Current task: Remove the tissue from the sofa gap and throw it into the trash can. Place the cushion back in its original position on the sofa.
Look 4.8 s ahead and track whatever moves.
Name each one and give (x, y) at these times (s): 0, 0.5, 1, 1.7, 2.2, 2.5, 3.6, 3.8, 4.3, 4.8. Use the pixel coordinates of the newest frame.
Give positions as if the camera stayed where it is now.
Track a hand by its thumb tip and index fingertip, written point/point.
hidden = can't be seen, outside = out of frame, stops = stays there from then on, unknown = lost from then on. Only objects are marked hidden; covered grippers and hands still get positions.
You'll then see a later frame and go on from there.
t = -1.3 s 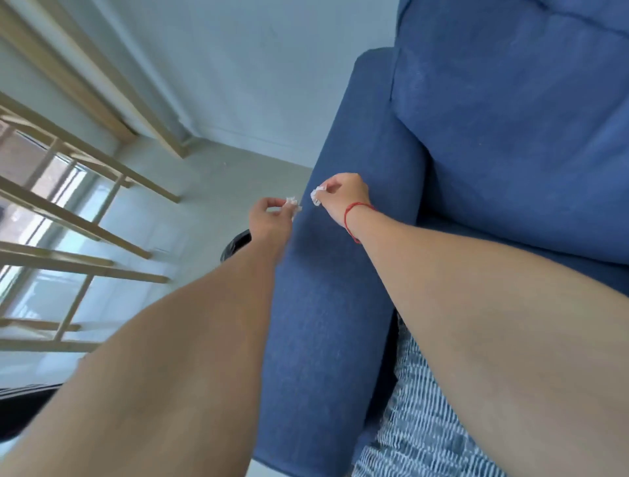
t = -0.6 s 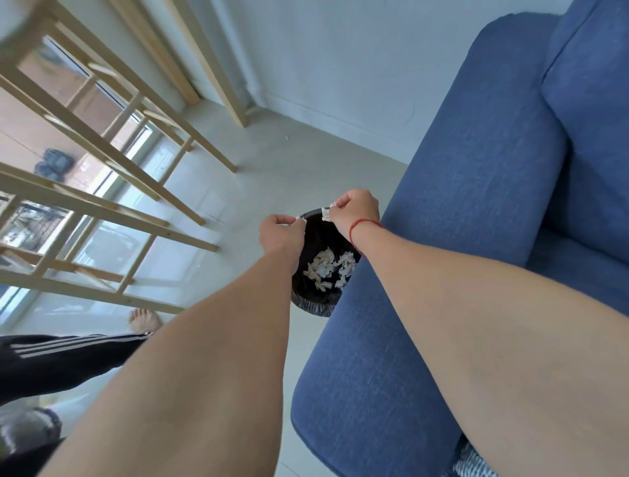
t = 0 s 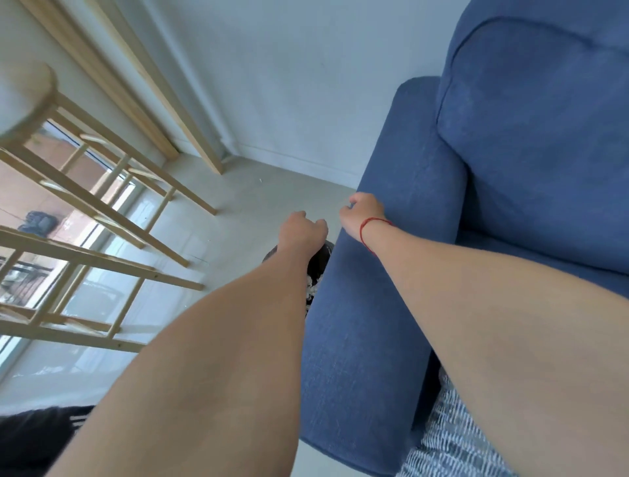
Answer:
blue and white patterned cushion: (455, 443) (455, 443) (455, 443) (494, 427) (518, 401) (589, 336) (602, 243) (600, 244) (624, 246) (624, 246)
left hand: (317, 221)/(301, 215) (495, 265)/(453, 243) (569, 360)/(518, 330) (558, 392)/(475, 365) (589, 370)/(497, 337) outside/(590, 269) (596, 207)/(581, 178) (607, 221)/(584, 175) (537, 273)/(505, 245) (392, 290)/(386, 260)
right hand: (350, 208)/(351, 201) (560, 245)/(550, 242) outside (622, 390)/outside outside outside outside outside outside (425, 291)/(433, 271)

